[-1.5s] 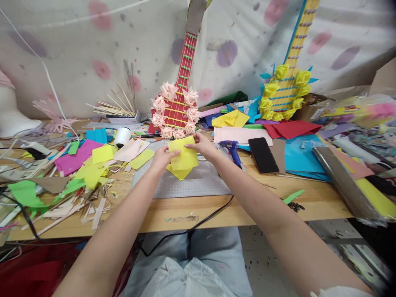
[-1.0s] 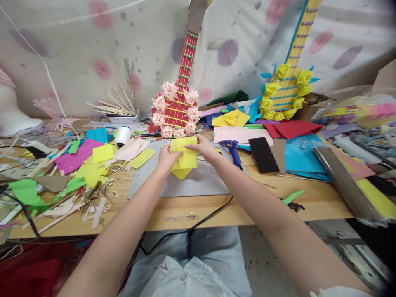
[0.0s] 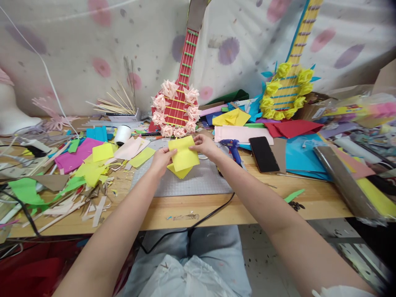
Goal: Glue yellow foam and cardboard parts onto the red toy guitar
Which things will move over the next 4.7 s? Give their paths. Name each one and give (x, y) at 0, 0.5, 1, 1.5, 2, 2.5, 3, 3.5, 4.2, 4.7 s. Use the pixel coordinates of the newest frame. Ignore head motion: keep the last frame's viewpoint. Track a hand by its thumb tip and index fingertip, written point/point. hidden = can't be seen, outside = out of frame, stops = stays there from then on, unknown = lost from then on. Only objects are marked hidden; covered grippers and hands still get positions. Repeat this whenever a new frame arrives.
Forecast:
creased yellow paper sheet: (183, 153) (184, 155) (182, 154) (181, 155) (179, 153) (176, 154) (175, 154) (178, 156) (168, 150) (164, 149)
left hand: (179, 150)/(178, 148) (180, 150)/(179, 149) (179, 150)/(178, 149) (175, 151)/(174, 150) (173, 150)/(173, 149) (169, 150)/(170, 149) (169, 151)/(169, 150) (173, 152)/(173, 151) (161, 150)/(161, 147) (158, 148)/(157, 145)
right hand: (187, 150)/(194, 142) (185, 147)/(191, 143) (187, 141)/(190, 143) (185, 145)/(188, 147) (186, 149)/(188, 152) (185, 160)/(190, 158) (187, 155)/(188, 156) (183, 140)/(185, 144) (194, 142)/(194, 145) (190, 149)/(192, 147)

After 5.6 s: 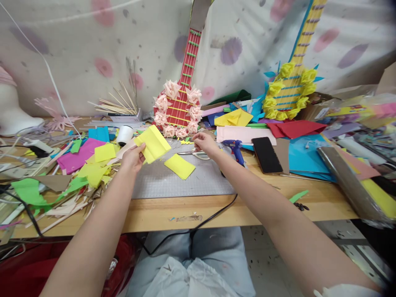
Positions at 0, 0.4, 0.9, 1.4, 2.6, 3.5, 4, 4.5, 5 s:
creased yellow paper sheet: (152, 144) (143, 142) (166, 146) (182, 150) (190, 150) (200, 148) (201, 142) (204, 144) (204, 144)
yellow paper square: (105, 153) (105, 153) (105, 153) (105, 153) hidden (104, 126) (164, 147) (179, 160) (180, 166)
left hand: (145, 145)/(145, 140) (137, 141)/(137, 136) (159, 146)/(159, 142) (176, 149)/(176, 147) (118, 146)/(113, 143) (98, 125)/(96, 126) (150, 147)/(153, 142) (164, 153)/(165, 152) (162, 159)/(161, 156)
right hand: (192, 142)/(192, 140) (191, 141)/(193, 142) (194, 137)/(197, 141) (184, 147)/(188, 141) (193, 148)/(197, 145) (203, 146)/(206, 143) (201, 143)/(205, 133) (184, 155)/(186, 149) (187, 161)/(187, 153)

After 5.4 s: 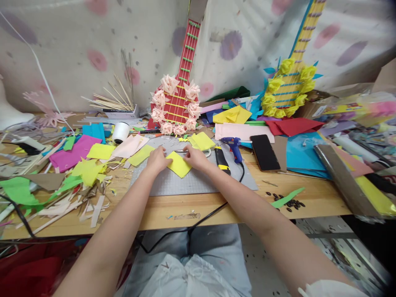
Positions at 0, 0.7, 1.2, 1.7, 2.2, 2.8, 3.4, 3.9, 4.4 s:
creased yellow paper sheet: (202, 141) (202, 141) (202, 141) (202, 141) (202, 141) (202, 141) (198, 143) (198, 142) (192, 141)
yellow paper square: (179, 164) (177, 161) (176, 155) (177, 153) (176, 152) (175, 152) (170, 156) stops
left hand: (171, 160)/(166, 152) (172, 159)/(170, 154) (174, 149)/(171, 143) (175, 156)/(174, 152) (175, 156)/(174, 151) (175, 155)/(174, 152) (170, 154)/(169, 154) stops
right hand: (186, 158)/(183, 152) (180, 161)/(180, 153) (179, 149)/(181, 147) (180, 157)/(178, 149) (181, 160)/(178, 150) (176, 155)/(180, 153) (201, 136)/(202, 134) (205, 142)/(207, 132) (197, 142)/(196, 134)

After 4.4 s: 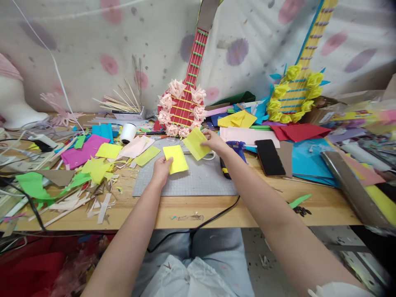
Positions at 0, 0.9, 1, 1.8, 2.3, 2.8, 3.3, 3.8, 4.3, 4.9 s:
creased yellow paper sheet: (197, 144) (184, 152) (182, 153) (181, 155) (182, 156) (180, 156) (176, 156) (179, 157) stops
left hand: (174, 157)/(174, 153) (172, 153)/(173, 152) (172, 152)/(174, 152) (170, 153)/(169, 152) (168, 151)/(170, 151) (180, 155)/(176, 151) (175, 155)/(172, 152) stops
right hand: (201, 145)/(201, 136) (191, 155)/(191, 146) (190, 155)/(190, 147) (186, 158)/(191, 150) (184, 158)/(189, 150) (182, 160)/(187, 151) (181, 160)/(183, 149) (179, 159)/(185, 151) (181, 158)/(186, 150) (182, 158)/(186, 149)

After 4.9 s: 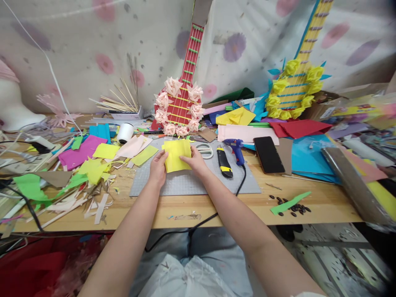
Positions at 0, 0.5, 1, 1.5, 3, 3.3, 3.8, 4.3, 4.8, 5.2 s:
left hand: (169, 152)/(167, 151) (171, 154)/(167, 156) (170, 154)/(166, 155) (168, 155)/(164, 154) (173, 152)/(174, 150) (170, 150)/(171, 150) (169, 147)/(170, 148) (167, 146)/(167, 151) (167, 147)/(168, 150) (164, 146)/(165, 146)
right hand: (179, 157)/(183, 148) (179, 157)/(184, 148) (179, 158)/(183, 149) (180, 158)/(183, 150) (181, 158)/(182, 152) (180, 158)/(181, 152) (180, 150)/(180, 148) (179, 148)/(183, 147) (176, 144)/(178, 144) (174, 142)/(177, 142)

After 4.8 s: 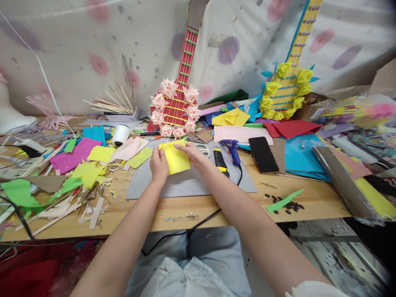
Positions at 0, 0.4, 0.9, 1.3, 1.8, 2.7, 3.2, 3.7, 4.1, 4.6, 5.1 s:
creased yellow paper sheet: (175, 157) (174, 156) (173, 155) (171, 155) (169, 155) (155, 150) (173, 152) (173, 147) (173, 153) (177, 159) (177, 158)
left hand: (164, 149)/(165, 152) (161, 148)/(162, 148) (172, 154)/(171, 151) (170, 154)/(168, 151) (168, 154)/(167, 149) (154, 151)/(151, 146) (168, 158)/(176, 153) (161, 151)/(155, 144) (165, 149)/(165, 147) (170, 155)/(169, 152) (170, 154)/(172, 152)
right hand: (173, 145)/(175, 145) (171, 144)/(174, 144) (170, 142)/(173, 142) (174, 151)/(178, 144) (177, 152)/(179, 146) (191, 151)/(189, 149) (175, 143)/(175, 143) (179, 148)/(184, 144) (179, 152)/(183, 148) (178, 151)/(182, 146) (177, 149)/(182, 143)

